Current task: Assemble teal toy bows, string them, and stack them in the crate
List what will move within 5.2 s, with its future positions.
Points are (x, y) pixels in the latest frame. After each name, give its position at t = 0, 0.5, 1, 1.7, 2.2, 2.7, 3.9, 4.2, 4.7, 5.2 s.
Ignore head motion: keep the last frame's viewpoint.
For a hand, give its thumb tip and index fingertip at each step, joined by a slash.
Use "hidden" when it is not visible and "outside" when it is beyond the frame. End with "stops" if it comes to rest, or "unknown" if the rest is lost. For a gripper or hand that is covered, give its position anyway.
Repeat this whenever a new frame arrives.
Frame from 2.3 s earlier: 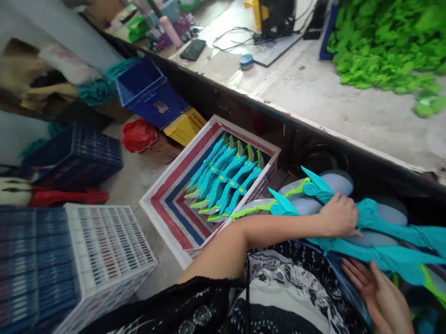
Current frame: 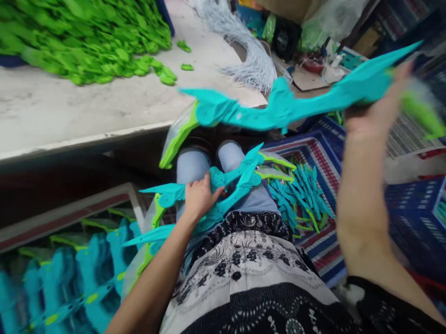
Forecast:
teal toy bow with green tips: (280, 107) (194, 162) (207, 151) (206, 150) (204, 151) (206, 151) (205, 149) stops
small green plastic cap: hidden hidden hidden (183, 96) (205, 147) stops
left hand: (223, 186)/(207, 171) (201, 169)/(190, 157) (214, 159)/(202, 151) (206, 147)/(203, 150) (204, 139)/(202, 149) (208, 143)/(203, 149) (208, 140)/(203, 148) (209, 142)/(201, 147) (207, 139)/(203, 148) (208, 141)/(199, 149)
right hand: (394, 71)/(356, 70) (244, 120)/(243, 128) (192, 104)/(197, 114) (187, 104)/(190, 112) (210, 149)/(208, 149) (207, 153)/(213, 144) (207, 150)/(210, 144) (204, 150)/(209, 143) (203, 148)/(207, 143) (201, 150)/(205, 144)

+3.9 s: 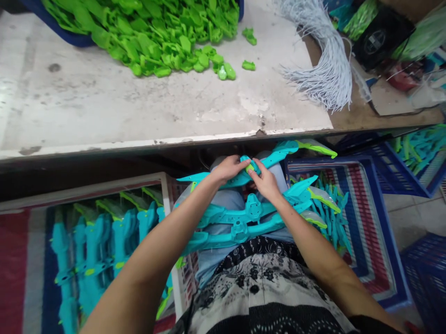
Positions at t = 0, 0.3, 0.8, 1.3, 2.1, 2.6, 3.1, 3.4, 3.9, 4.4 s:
teal toy bow with green tips: (247, 170) (247, 169) (247, 171) (246, 170) (239, 173) (238, 171) (243, 173) (244, 170) (251, 169) (249, 169)
small green plastic cap: (249, 168) (250, 168) (250, 168) (249, 168) (241, 172) (240, 172) (243, 170) (244, 169) (250, 167) (249, 168)
white bowstring: hidden hidden hidden hidden hidden hidden (348, 148) (349, 135) (335, 135) (337, 156)
left hand: (253, 160)/(245, 166) (253, 161)/(243, 165) (253, 160)/(245, 167) (253, 161)/(241, 167) (244, 162)/(237, 159) (244, 159)/(236, 156) (312, 172)/(313, 174) (321, 169)/(321, 168) (327, 171)/(327, 171) (311, 166)/(307, 169)
right hand: (248, 170)/(251, 160) (247, 169)/(250, 158) (246, 169)/(249, 159) (243, 170)/(247, 160) (340, 106)/(336, 111) (342, 97)/(344, 95) (345, 185)/(337, 185) (336, 163)/(332, 165) (331, 166)/(326, 166) (325, 170)/(337, 152)

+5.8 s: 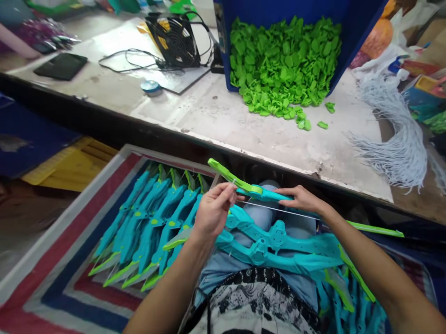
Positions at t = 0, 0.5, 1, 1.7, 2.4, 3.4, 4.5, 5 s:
teal toy bow with green tips: (301, 203) (303, 206) (306, 213) (290, 217) (287, 213) (290, 211) (293, 212) (285, 212)
white bowstring: (307, 216) (289, 212) (290, 218) (282, 242) (285, 241) (295, 251) (270, 221) (285, 178)
left hand: (238, 186)/(236, 190) (214, 166)/(216, 168) (220, 167)/(209, 161) (203, 180)/(202, 178) (197, 171)/(196, 172) (201, 179)/(201, 178) (209, 164)/(209, 160) (282, 217)/(286, 201)
right hand: (279, 202)/(271, 193) (278, 202)/(271, 194) (277, 207)/(269, 196) (201, 177)/(204, 181) (204, 178)/(206, 180) (203, 176)/(201, 179) (285, 232)/(282, 198) (290, 178)/(291, 180)

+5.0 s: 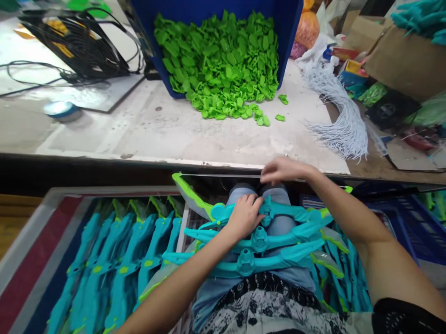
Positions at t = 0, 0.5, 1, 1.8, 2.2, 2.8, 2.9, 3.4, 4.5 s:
teal toy bow with green tips: (265, 211) (267, 207) (277, 205) (278, 205) (279, 204) (280, 205) (281, 206) (150, 199) (129, 264)
teal toy bow with green tips: (259, 239) (259, 239) (259, 239) (259, 239) (259, 239) (259, 239) (259, 239) (269, 235) (268, 217)
small green plastic cap: hidden (273, 119) (281, 204) (278, 203) (278, 207) (280, 206) (281, 206) (155, 198) (123, 271)
white bowstring: (258, 177) (253, 182) (259, 176) (257, 178) (259, 177) (280, 180) (281, 181) (116, 141) hidden
left hand: (263, 216)/(264, 199) (268, 206)/(261, 200) (278, 199)/(268, 200) (281, 200)/(270, 203) (282, 205)/(270, 203) (272, 211)/(277, 194) (268, 211)/(276, 194) (134, 220)/(128, 187) (130, 274)/(120, 267)
right hand: (260, 178)/(263, 179) (269, 121)/(268, 115) (282, 205)/(281, 202) (278, 203)/(282, 206) (275, 209)/(286, 196) (277, 208)/(285, 196) (278, 208)/(286, 196) (261, 246)/(262, 226) (249, 226)/(252, 210)

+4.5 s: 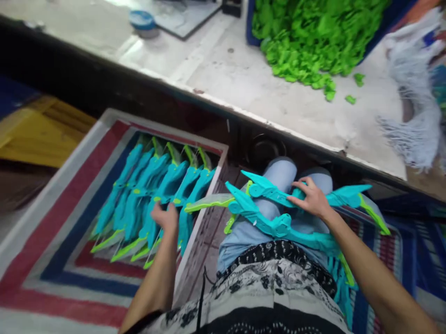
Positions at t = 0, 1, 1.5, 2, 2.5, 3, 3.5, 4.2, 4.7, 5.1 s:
teal toy bow with green tips: (300, 197) (313, 178) (323, 177) (327, 179) (305, 181) (303, 177) (308, 179) stops
small green plastic cap: (351, 99) (351, 99) (351, 99) (351, 99) (351, 99) (350, 101) (310, 181) (303, 176) (306, 180) (305, 181)
left hand: (170, 203)/(161, 195) (268, 171)/(263, 172) (267, 170)/(262, 160) (269, 177)/(261, 176) (264, 163)/(254, 167) (256, 157)/(247, 161) (301, 167)/(302, 170) (305, 182)/(300, 176) (307, 181)/(303, 176) (308, 181)/(304, 175)
right hand: (287, 196)/(289, 185) (270, 177)/(269, 161) (276, 165)/(273, 158) (275, 172)/(272, 165) (296, 148)/(290, 147) (357, 92)/(346, 101) (306, 177)/(300, 178) (301, 171)/(297, 171) (301, 185)/(301, 174) (298, 185)/(303, 164)

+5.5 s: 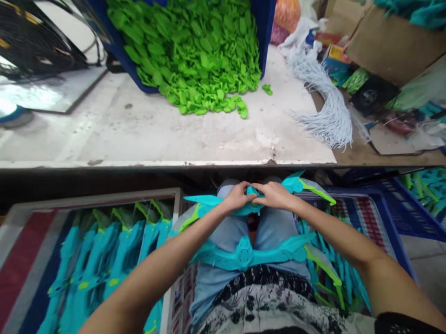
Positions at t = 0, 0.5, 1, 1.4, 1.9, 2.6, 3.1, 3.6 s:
teal toy bow with green tips: (244, 254) (244, 246) (261, 227) (262, 234) (262, 232) (252, 230) (238, 242) (238, 242)
small green plastic cap: (243, 112) (243, 109) (268, 140) (266, 234) (264, 235) (255, 234) (241, 242) (241, 242)
left hand: (257, 195)/(254, 188) (254, 243)/(254, 228) (269, 228)/(264, 215) (263, 225)/(257, 231) (269, 231)/(256, 232) (266, 232)/(254, 232) (259, 206)/(253, 195) (256, 197)/(251, 185)
right hand: (252, 196)/(248, 187) (250, 111)/(252, 110) (268, 139)/(267, 140) (268, 233)/(268, 233) (265, 231)/(270, 224) (255, 240)/(258, 228) (343, 132)/(345, 138) (347, 141)/(354, 142)

